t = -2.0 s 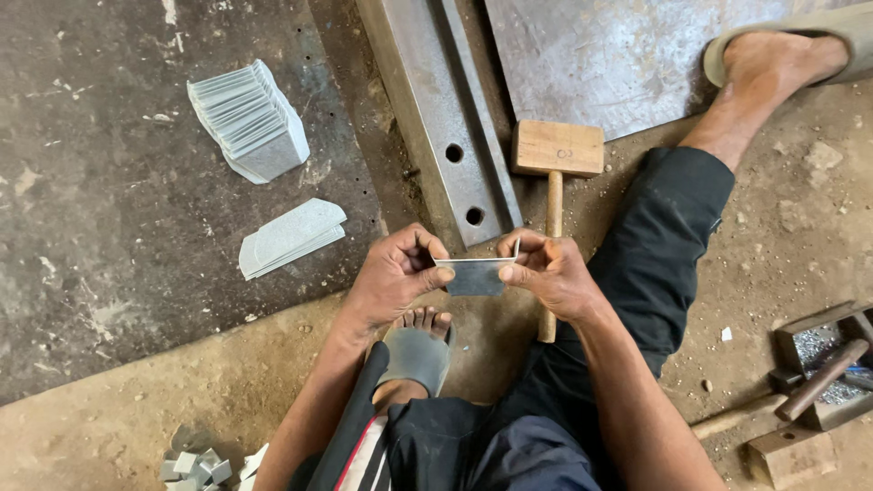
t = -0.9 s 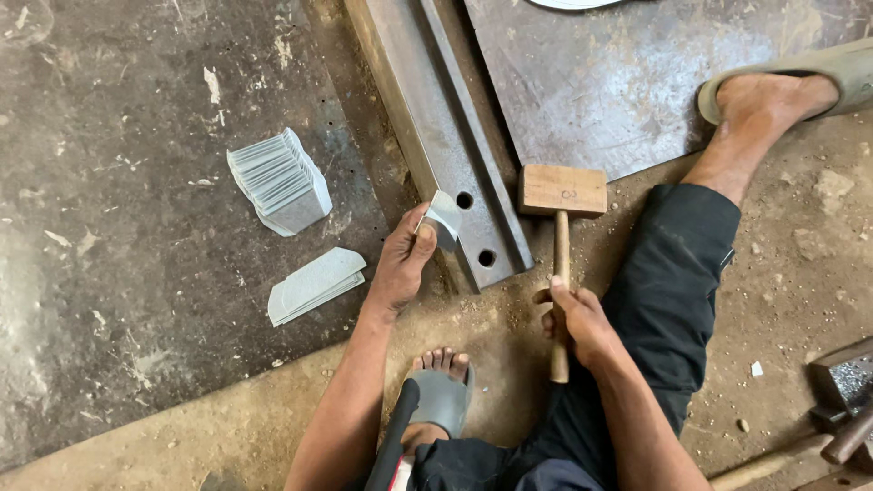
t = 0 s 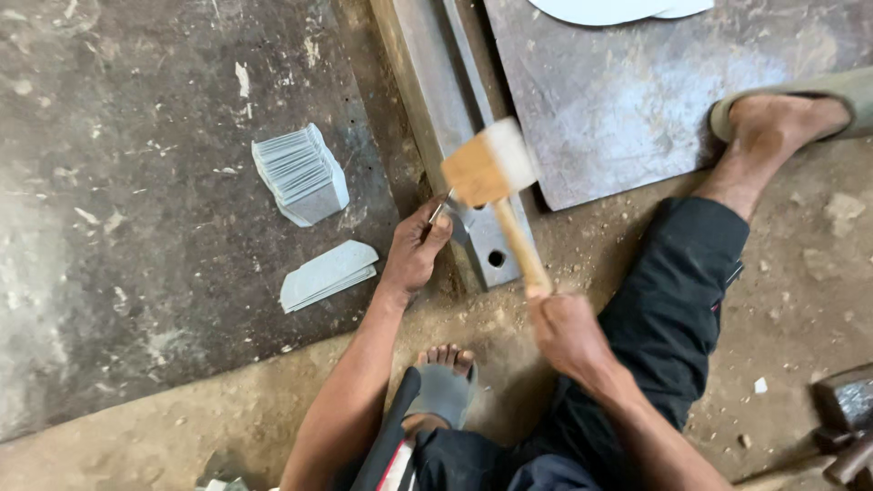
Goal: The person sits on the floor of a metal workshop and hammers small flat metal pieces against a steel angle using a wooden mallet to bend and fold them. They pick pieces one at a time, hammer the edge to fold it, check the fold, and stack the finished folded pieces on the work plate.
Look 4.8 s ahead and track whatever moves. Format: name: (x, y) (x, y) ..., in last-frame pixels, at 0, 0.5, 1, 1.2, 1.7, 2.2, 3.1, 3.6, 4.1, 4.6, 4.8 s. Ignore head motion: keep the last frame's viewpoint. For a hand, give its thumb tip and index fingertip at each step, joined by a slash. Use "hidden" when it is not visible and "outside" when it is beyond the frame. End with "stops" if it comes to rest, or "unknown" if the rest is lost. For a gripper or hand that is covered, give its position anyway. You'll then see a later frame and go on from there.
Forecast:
wooden mallet: (502, 202) (509, 235) (509, 228) (600, 214) (537, 213) (563, 202) (543, 219) (523, 210) (577, 217) (549, 200) (550, 198)
small sheet metal piece: (447, 213) (453, 213) (452, 214) (452, 214) (450, 216) (450, 217) (448, 218) (448, 220) (438, 214) (492, 278) hidden
left hand: (448, 220)/(454, 199) (443, 221)/(451, 200) (445, 222)/(451, 201) (445, 223)/(452, 202) (443, 227)/(447, 205) (441, 226)/(442, 205) (443, 222)/(444, 216) (442, 219)/(443, 214) (425, 220)/(432, 213) (523, 276)/(516, 273) (531, 312)/(521, 307)
right hand: (534, 284)/(543, 317) (525, 315)/(535, 347) (533, 310)/(538, 331) (568, 327)/(555, 349) (547, 326)/(543, 352) (537, 303)/(531, 331) (549, 299)/(536, 328) (542, 284)/(532, 316) (558, 276)/(546, 295) (514, 259)/(529, 260) (509, 257)/(513, 259)

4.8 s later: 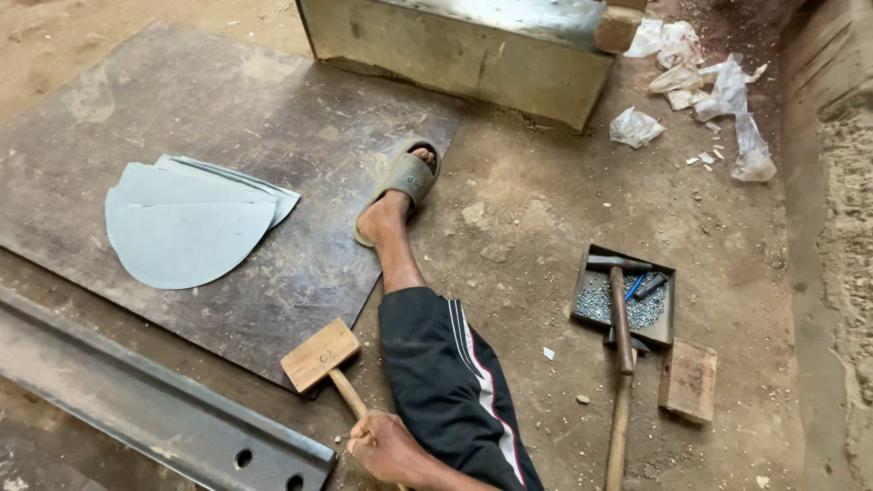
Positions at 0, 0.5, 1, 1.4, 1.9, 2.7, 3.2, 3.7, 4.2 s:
wooden mallet: (334, 372) (334, 372) (337, 370) (353, 363) (317, 383) (370, 345) (373, 338) (359, 371) (365, 408)
small sheet metal piece: hidden hidden hidden outside outside (247, 469) (251, 455) stops
left hand: (395, 469)/(390, 472) (415, 489)/outside outside outside (304, 488)/outside (238, 472)/(213, 461) (240, 456)/(217, 450) stops
right hand: (352, 441)/(360, 436) (355, 451)/(362, 455) (363, 453)/(367, 455) (397, 437)/(394, 445) (361, 480)/(339, 456) (392, 406)/(404, 398) (410, 389)/(425, 403) outside outside

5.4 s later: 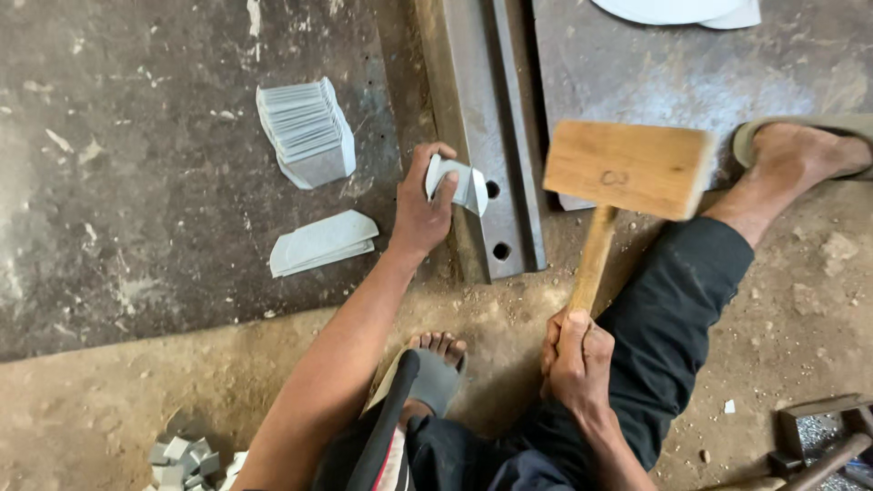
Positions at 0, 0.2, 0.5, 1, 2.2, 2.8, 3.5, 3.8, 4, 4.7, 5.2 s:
wooden mallet: (610, 205) (561, 188) (550, 228) (543, 218) (586, 200) (588, 203) (587, 200) (588, 209) (588, 209) (581, 222) (559, 258)
small sheet metal piece: (457, 184) (459, 183) (458, 184) (455, 183) (331, 182) (316, 170) stops
small sheet metal piece: (322, 239) (322, 239) (322, 239) (322, 239) (322, 239) (322, 239) (422, 213) (463, 218) stops
left hand: (454, 171)/(446, 154) (452, 171)/(446, 154) (449, 173)/(444, 154) (449, 173)/(442, 155) (301, 182)/(302, 195) (310, 189)/(281, 175) (402, 215)/(394, 207) (461, 219)/(456, 203) (462, 222)/(467, 199) (462, 215)/(473, 195) (456, 209)/(469, 190)
right hand: (559, 311)/(549, 328) (560, 306)/(550, 330) (549, 338)/(540, 360) (548, 326)/(536, 353) (579, 267)/(563, 287) (578, 269)/(557, 295) (569, 268)/(547, 295) (585, 279)/(569, 303) (597, 278)/(570, 296) (575, 334)/(565, 358) (552, 356)/(550, 375)

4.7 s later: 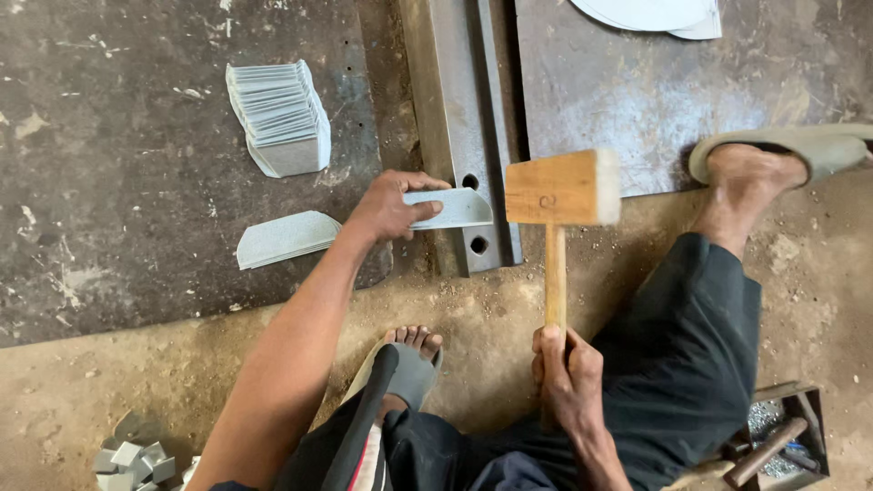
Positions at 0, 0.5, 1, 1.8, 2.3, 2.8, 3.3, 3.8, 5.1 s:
wooden mallet: (557, 218) (536, 252) (607, 235) (517, 221) (543, 264) (529, 225) (560, 229) (561, 253) (561, 253)
small sheet metal piece: (445, 209) (441, 207) (439, 208) (430, 206) (431, 207) (430, 206) (429, 206) (474, 291) (458, 268)
left hand: (440, 209)/(450, 189) (433, 203)/(447, 184) (431, 208)/(419, 192) (432, 210)/(422, 189) (433, 204)/(420, 185) (430, 206)/(421, 186) (427, 207)/(417, 185) (473, 287)/(472, 265) (433, 261)/(430, 253)
right hand: (548, 328)/(539, 351) (527, 349)/(525, 368) (563, 334)/(539, 350) (525, 330)/(521, 356) (545, 338)/(541, 336) (550, 329)/(536, 350) (542, 306)/(524, 343) (480, 318)/(479, 308) (450, 286)/(450, 274)

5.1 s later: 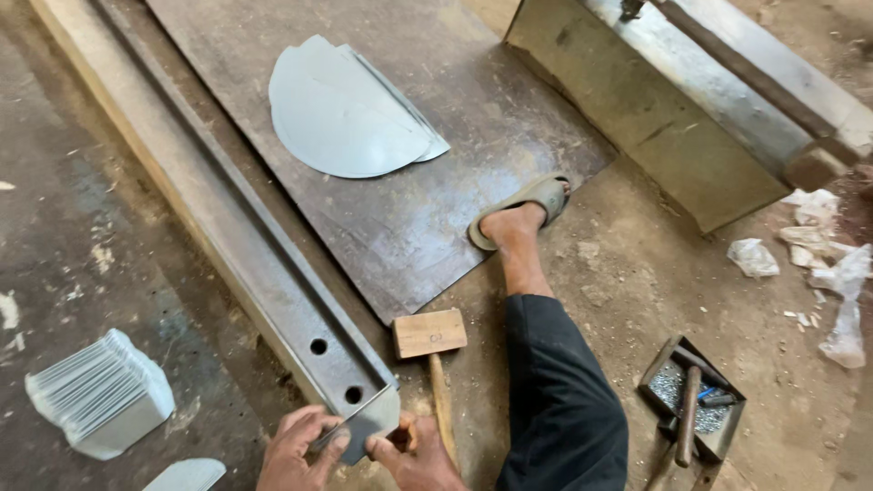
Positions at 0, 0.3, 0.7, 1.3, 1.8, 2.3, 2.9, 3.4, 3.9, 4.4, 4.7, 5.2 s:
wooden mallet: (434, 356) (439, 355) (450, 347) (401, 371) (418, 363) (361, 363) (446, 322) (415, 322) (342, 373) (402, 367) (513, 291) (428, 335)
small sheet metal piece: (359, 426) (323, 380) (322, 374) (326, 367) (329, 363) (328, 367) (331, 365) (327, 372) (318, 377) (316, 377) (316, 379) (326, 392)
left hand: (343, 428)/(339, 420) (308, 398)/(299, 397) (314, 385)/(313, 363) (317, 378)/(315, 353) (318, 371)/(315, 350) (323, 373)/(319, 351) (324, 374)/(313, 372) (323, 374)/(312, 374) (313, 381)/(307, 379) (313, 380)/(302, 371) (314, 385)/(302, 367) (322, 396)/(315, 402)
right hand: (366, 445)/(361, 432) (428, 405)/(434, 382) (456, 405)/(472, 400) (466, 454)/(468, 478) (454, 434)/(468, 469) (431, 426)/(441, 442) (455, 411)/(452, 434) (446, 404)/(449, 437) (417, 437)/(429, 436) (441, 431)/(451, 446) (488, 399)/(470, 421) (449, 393)/(453, 422)

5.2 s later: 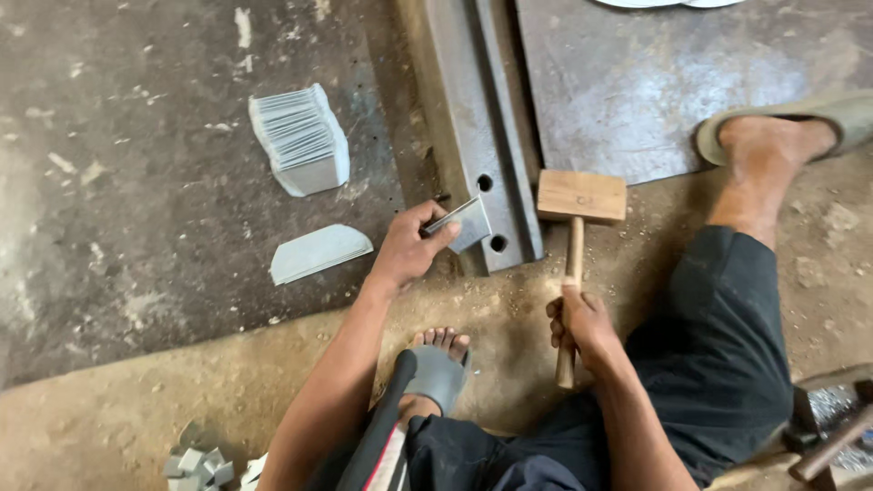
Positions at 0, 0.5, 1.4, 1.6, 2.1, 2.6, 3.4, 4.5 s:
wooden mallet: (577, 221) (571, 220) (557, 221) (568, 215) (597, 193) (561, 212) (608, 227) (618, 184)
small sheet metal piece: (461, 225) (513, 249) (454, 212) stops
left hand: (457, 227)/(447, 229) (490, 278)/(491, 245) (442, 220)/(449, 195) (443, 223)/(450, 198) (447, 224)/(454, 199) (444, 218)/(454, 199) (439, 220)/(448, 200) (444, 222)/(445, 221)
right hand: (567, 284)/(556, 310) (514, 277)/(513, 276) (528, 295)/(545, 301) (548, 279)/(542, 293) (565, 323)/(542, 342) (554, 317)/(546, 349) (568, 329)/(548, 360) (578, 290)/(551, 311)

